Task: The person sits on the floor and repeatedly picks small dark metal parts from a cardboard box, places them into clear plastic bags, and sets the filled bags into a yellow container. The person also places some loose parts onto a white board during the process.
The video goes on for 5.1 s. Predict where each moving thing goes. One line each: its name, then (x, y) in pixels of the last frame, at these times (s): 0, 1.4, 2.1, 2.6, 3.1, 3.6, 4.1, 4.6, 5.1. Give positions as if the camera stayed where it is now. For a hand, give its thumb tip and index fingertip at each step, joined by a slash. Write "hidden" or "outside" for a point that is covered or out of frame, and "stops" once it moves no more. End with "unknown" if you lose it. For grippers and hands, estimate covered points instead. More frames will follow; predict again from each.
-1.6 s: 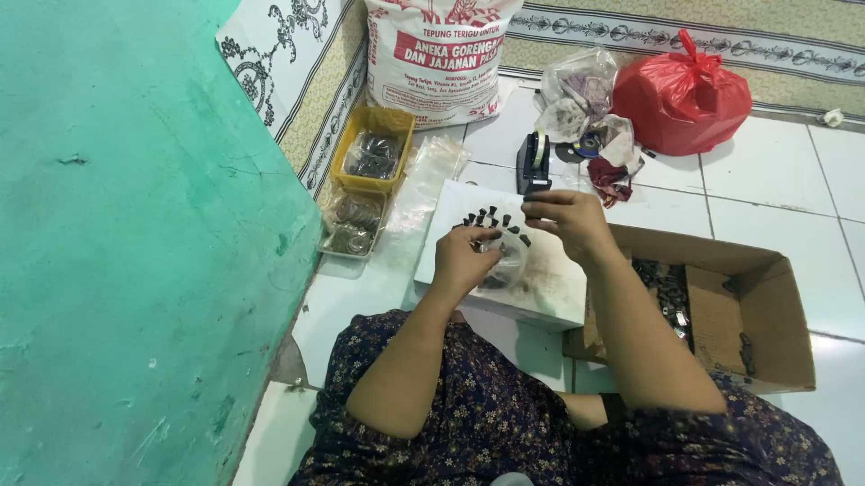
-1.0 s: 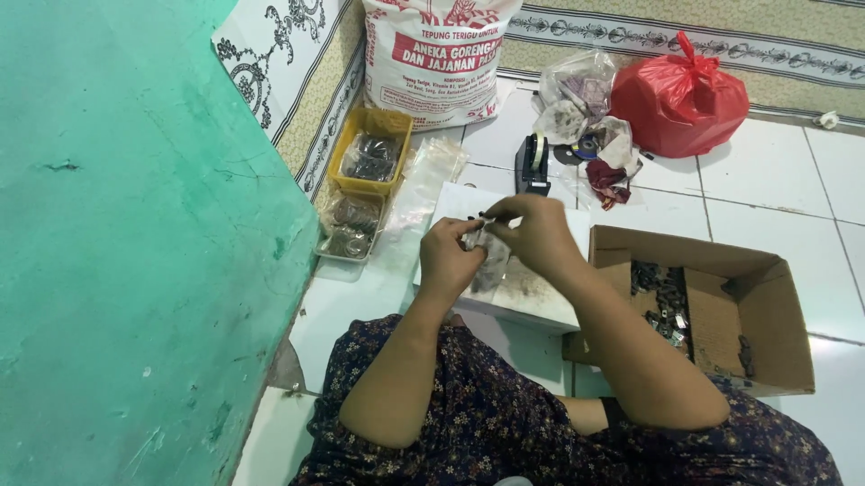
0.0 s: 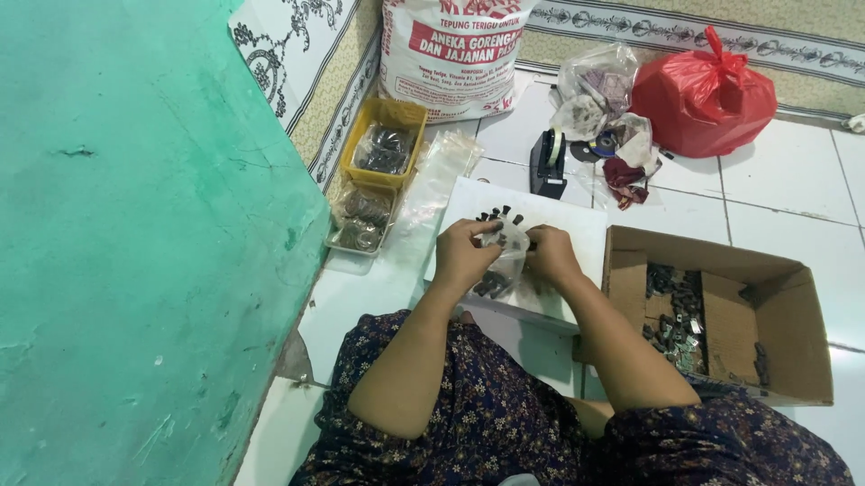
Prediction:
clear plastic bag of dark metal parts: (501, 266) (499, 251) (517, 249) (499, 266) stops
bunch of small dark metal parts: (514, 217) (513, 214) (527, 217) (538, 220) (505, 221) hidden hidden hidden hidden
bunch of small dark metal parts: (488, 216) (488, 216) (488, 216) (488, 216) (488, 216) (488, 216) (532, 221) (536, 215) (542, 208)
left hand: (493, 248)/(496, 223) (496, 248)/(504, 219) (502, 243)/(514, 216) (492, 248)/(494, 226) (500, 235)/(494, 216) (495, 243)/(502, 216) (487, 242)/(497, 215) (490, 243)/(498, 220) (499, 244)/(510, 216)
right hand: (521, 250)/(521, 240) (509, 226)/(501, 200) (502, 244)/(507, 230) (530, 227)/(536, 212) (509, 232)/(506, 214) (536, 245)/(534, 219) (524, 234)/(528, 214) (488, 243)/(496, 224) (534, 221)/(537, 202)

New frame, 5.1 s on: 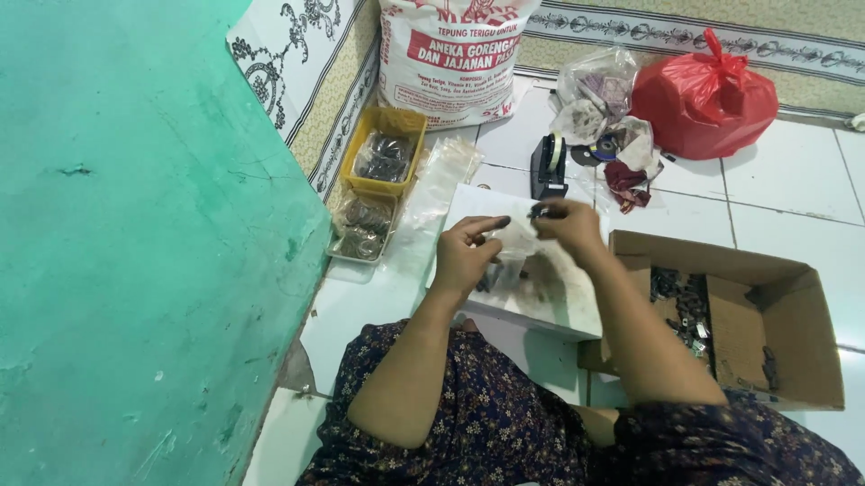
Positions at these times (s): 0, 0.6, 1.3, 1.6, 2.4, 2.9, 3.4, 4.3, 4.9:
clear plastic bag of dark metal parts: (500, 265) (493, 271) (487, 254) (462, 259) (503, 257) (495, 260) (465, 266) (484, 265) (521, 257)
bunch of small dark metal parts: (538, 213) (509, 221) hidden hidden hidden hidden hidden hidden hidden
small dark metal clip: hidden (514, 268) (514, 268) (514, 268) (514, 268) (514, 268) (509, 260) (547, 206) (584, 232)
left hand: (498, 248)/(509, 219) (484, 240)/(490, 210) (485, 249)/(492, 217) (447, 234)/(453, 212) (491, 240)/(499, 215) (486, 234)/(490, 207) (463, 237)/(469, 207) (485, 241)/(493, 207) (523, 234)/(536, 208)
right hand: (534, 224)/(537, 205) (510, 236)/(497, 215) (523, 256)/(516, 241) (487, 237)/(481, 225) (531, 233)/(534, 224) (495, 223)/(494, 205) (507, 271)/(505, 252) (523, 212)/(527, 189) (548, 234)/(549, 223)

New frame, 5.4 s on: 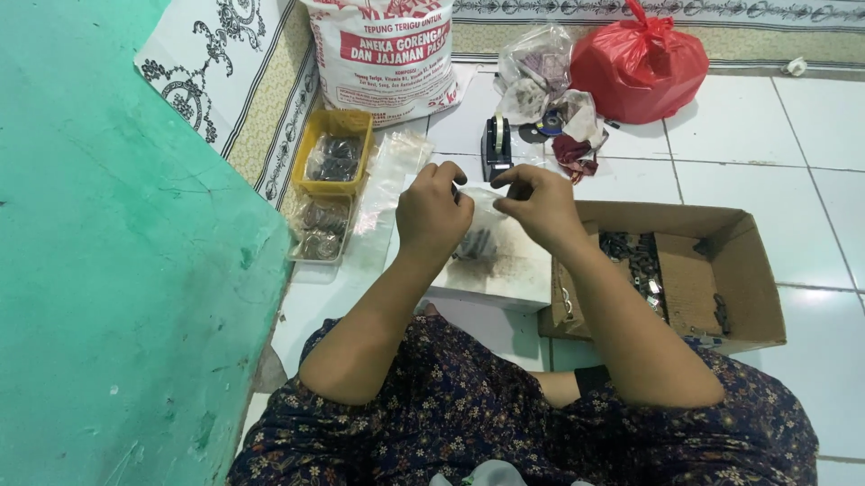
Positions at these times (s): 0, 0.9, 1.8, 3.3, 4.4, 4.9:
clear plastic bag of dark metal parts: (477, 232) (472, 259) (468, 261) (476, 260) stops
left hand: (453, 198)/(458, 182) (471, 255)/(466, 246) (479, 267)/(474, 257) (460, 210)/(451, 204) (450, 198)/(449, 203) (458, 238)/(458, 225)
right hand: (495, 207)/(495, 185) (487, 216)/(489, 186) (479, 187)/(475, 187) (473, 211)/(473, 205) (473, 226)/(480, 212) (487, 231)/(479, 224)

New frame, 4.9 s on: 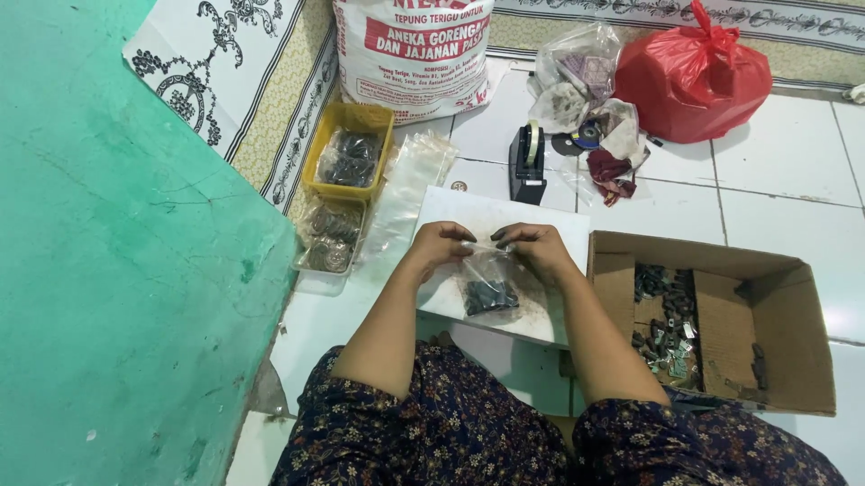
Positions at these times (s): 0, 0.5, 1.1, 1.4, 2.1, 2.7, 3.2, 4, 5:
left hand: (473, 253)/(474, 239) (464, 253)/(476, 252) (486, 273)/(480, 250) (484, 260)/(475, 253) (482, 259)/(476, 249) (483, 262)/(479, 241) (465, 262)/(463, 252) stops
right hand: (506, 250)/(498, 242) (508, 258)/(497, 255) (482, 307)/(507, 302) (498, 284)/(512, 270) (502, 300)/(501, 285) (504, 258)/(510, 243) (499, 261)/(505, 259) (534, 174)/(543, 176) (536, 199)/(554, 197)

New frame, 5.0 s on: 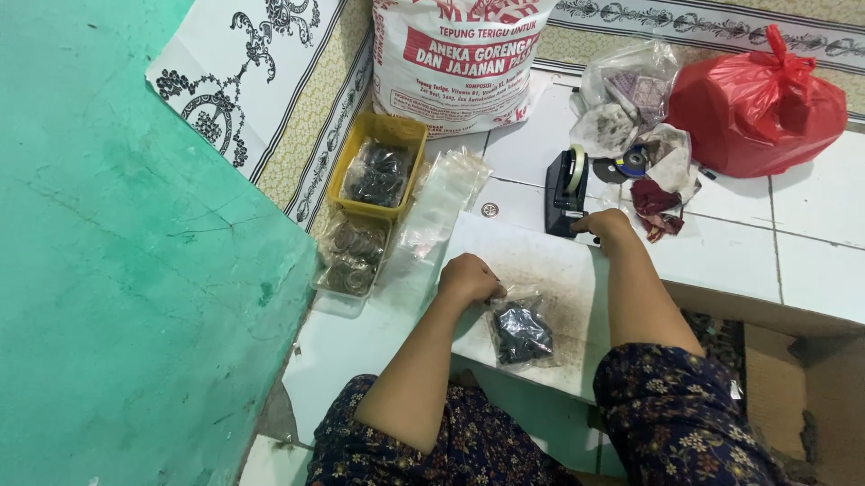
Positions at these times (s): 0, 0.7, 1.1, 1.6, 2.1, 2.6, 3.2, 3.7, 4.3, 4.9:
clear plastic bag of dark metal parts: (520, 331) (524, 334) (522, 337) (522, 340) (523, 343) (522, 325) (526, 332) (541, 325) (545, 321) (536, 315)
strip of clear tape: (574, 227) (516, 289) (514, 301) (512, 302) hidden hidden hidden hidden hidden hidden
left hand: (500, 293)/(497, 289) (505, 298)/(501, 290) (502, 298)/(501, 289) (505, 297)/(499, 290) (521, 300)/(510, 291) (521, 287)/(517, 278) (503, 270)/(483, 280) (530, 262)/(512, 272) (551, 314)/(537, 282) (531, 298)/(519, 278)
right hand: (574, 230)/(593, 229) (522, 288)/(520, 291) (519, 306)/(524, 310) (515, 308)/(531, 313) (521, 318)/(545, 302) (504, 332)/(537, 324) (553, 322)/(564, 313) (560, 321)/(570, 300) (546, 326)/(554, 295) (554, 310)/(557, 287)

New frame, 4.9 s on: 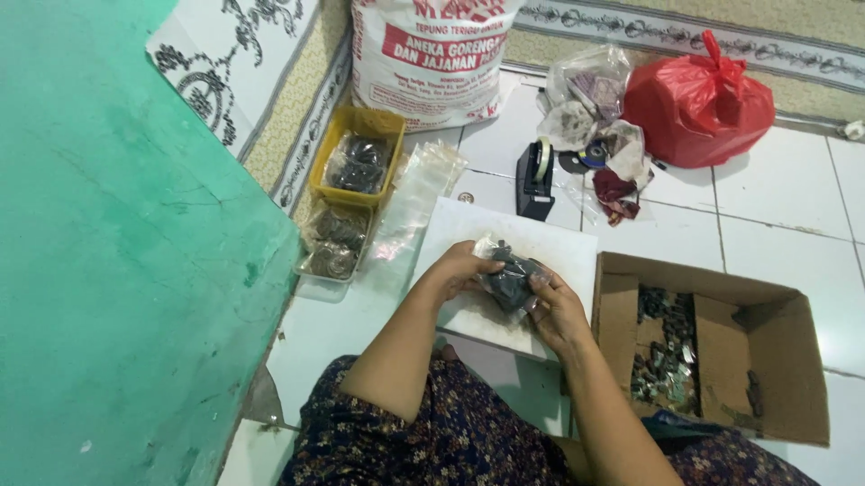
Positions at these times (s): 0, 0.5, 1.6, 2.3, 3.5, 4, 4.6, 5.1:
clear plastic bag of dark metal parts: (510, 277) (423, 212) (359, 153) (371, 159) stops
handful of dark metal parts: hidden hidden hidden hidden (646, 337) (652, 345) (654, 337) (678, 340)
left hand: (505, 269)/(494, 254) (419, 201)/(404, 199) (350, 161)/(350, 143) (568, 245)/(577, 230) (622, 356)/(627, 362) (660, 358)/(650, 344) (661, 342)/(653, 332) (672, 337)/(649, 320)
right hand: (526, 278)/(528, 259) (444, 220)/(452, 211) (377, 153)/(370, 144) (628, 262)/(628, 246) (660, 364)/(649, 368) (649, 355)/(652, 345) (647, 339)/(649, 334) (689, 333)/(698, 341)

